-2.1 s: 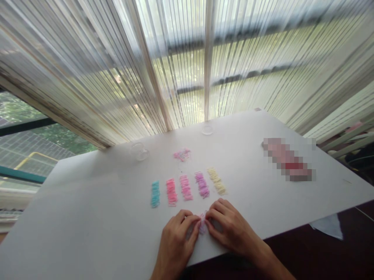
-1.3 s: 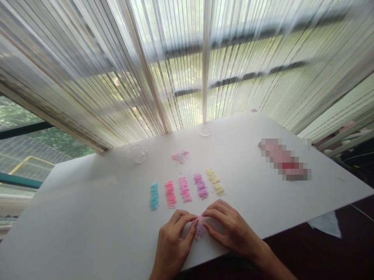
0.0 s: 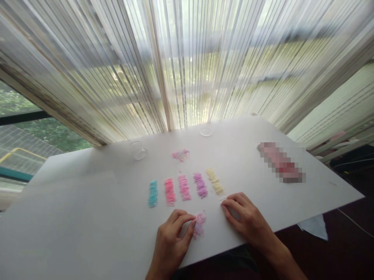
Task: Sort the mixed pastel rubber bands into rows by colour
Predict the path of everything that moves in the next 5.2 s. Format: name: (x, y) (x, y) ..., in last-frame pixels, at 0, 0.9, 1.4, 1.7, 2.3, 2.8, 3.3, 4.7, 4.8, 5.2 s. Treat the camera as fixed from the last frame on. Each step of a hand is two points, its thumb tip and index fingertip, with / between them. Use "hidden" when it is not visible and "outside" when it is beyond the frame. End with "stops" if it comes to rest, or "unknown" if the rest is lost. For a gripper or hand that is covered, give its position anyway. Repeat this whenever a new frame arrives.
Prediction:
light pink rubber band: hidden hidden hidden hidden hidden hidden (190, 221) (185, 203) (186, 201) (187, 199)
left hand: (193, 222)/(196, 220) (191, 222)/(194, 223) (178, 235)/(182, 227) (192, 235)/(193, 231) (191, 229)/(194, 225) (192, 224)/(196, 222) (187, 225)/(189, 225) (181, 206)/(183, 205) (182, 204)/(184, 203) (183, 201)/(184, 201)
right hand: (226, 206)/(221, 207) (226, 199)/(220, 198) (216, 217)/(209, 221) (206, 229)/(202, 231) (206, 223)/(203, 225) (202, 222)/(201, 224) (202, 220)/(198, 223) (203, 217)/(198, 218) stops

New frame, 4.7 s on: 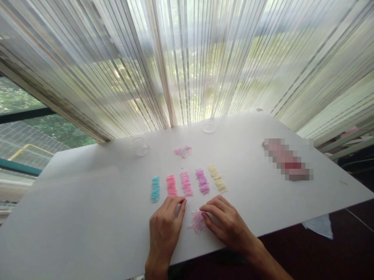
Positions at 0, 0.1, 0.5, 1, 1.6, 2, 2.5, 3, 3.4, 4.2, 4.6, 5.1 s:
left hand: (183, 202)/(185, 201) (184, 200)/(186, 199) (185, 197)/(185, 197) (184, 200)/(185, 199) (194, 218)/(199, 214) (192, 217)/(197, 214) (193, 218)/(197, 212) (192, 218)/(198, 216) (192, 220)/(196, 219) (151, 211)/(151, 205) (154, 212)/(155, 208) (153, 209)/(154, 205)

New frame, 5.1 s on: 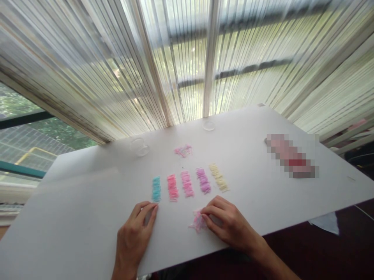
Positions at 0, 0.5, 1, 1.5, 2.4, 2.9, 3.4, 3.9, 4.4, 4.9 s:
left hand: (154, 209)/(155, 205) (166, 217)/(168, 212) (193, 229)/(196, 224) (193, 225)/(197, 222) (193, 222)/(198, 217) (193, 224)/(199, 219) (158, 215)/(159, 212) (159, 221)/(159, 216) (159, 212)/(159, 207) (160, 216)/(161, 211)
right hand: (204, 215)/(200, 217) (208, 211)/(205, 216) (205, 225)/(204, 226) (204, 222)/(203, 225) (204, 220)/(202, 221) (206, 218)/(204, 224) (206, 217)/(204, 222) stops

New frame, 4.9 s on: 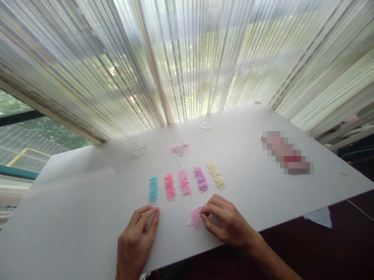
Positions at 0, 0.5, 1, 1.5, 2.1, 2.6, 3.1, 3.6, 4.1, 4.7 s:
light pink rubber band: hidden hidden hidden hidden hidden hidden hidden hidden (191, 212) (172, 205)
left hand: (157, 215)/(158, 210) (190, 224)/(193, 219) (189, 225)/(192, 225) (188, 223)/(191, 224) (192, 221)/(195, 222) (190, 220)/(193, 219) (194, 218)/(195, 211) (195, 217)/(199, 213) (188, 217)/(190, 213) (169, 210)/(170, 205)
right hand: (204, 214)/(202, 219) (204, 219)/(203, 224) (200, 226)/(203, 227) (199, 224)/(200, 224) (200, 220)/(200, 220) (202, 219)/(200, 216) (203, 214)/(202, 218) (205, 217)/(203, 219) (205, 211)/(205, 216) (206, 209)/(205, 213)

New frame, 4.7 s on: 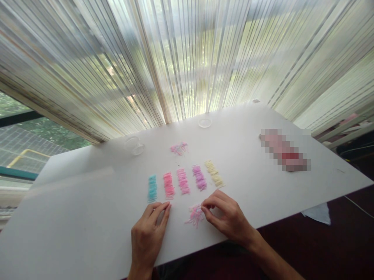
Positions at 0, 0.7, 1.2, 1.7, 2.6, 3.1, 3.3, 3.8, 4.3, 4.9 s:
light pink rubber band: (171, 203) (184, 196) (185, 199) (187, 195) (186, 196) (186, 196) (186, 196) (186, 196) (186, 196) hidden
yellow rubber band: (202, 206) (202, 207) (202, 207) (202, 207) (224, 191) (223, 190) (221, 191) (220, 187) stops
left hand: (168, 209)/(169, 204) (182, 197)/(183, 196) (183, 201)/(183, 200) (187, 199)/(189, 196) (183, 205)/(186, 202) (184, 210)/(187, 207) (184, 210)/(187, 207) (184, 210)/(187, 208) (182, 214)/(186, 211) (180, 221)/(183, 217)
right hand: (204, 207)/(203, 211) (205, 207)/(203, 211) (204, 207)/(202, 211) (205, 207)/(203, 211) (228, 194)/(226, 196) (230, 191)/(228, 191) (225, 198)/(222, 200) (222, 192)/(219, 192) (223, 194)/(221, 193) (225, 193)/(221, 193)

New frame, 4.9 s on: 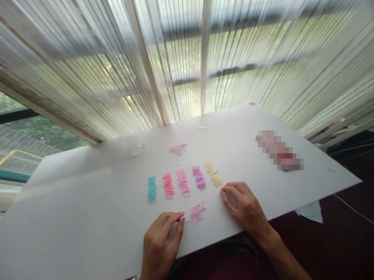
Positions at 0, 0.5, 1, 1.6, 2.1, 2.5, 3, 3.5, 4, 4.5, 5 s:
light pink rubber band: (188, 222) (188, 220) (186, 222) (189, 218) (186, 202) (188, 199) (188, 194) (187, 194) stops
left hand: (180, 221)/(184, 216) (184, 222)/(187, 222) (181, 225)/(184, 225) (185, 222)/(189, 219) (183, 205)/(185, 205) (185, 205)/(187, 202) (186, 198)/(188, 196) (185, 196)/(185, 195) (182, 203)/(190, 196) (184, 203)/(190, 196) (185, 201)/(189, 191)
right hand: (224, 193)/(220, 193) (203, 215)/(200, 217) (200, 220)/(196, 216) (199, 214)/(195, 217) (202, 203)/(198, 202) stops

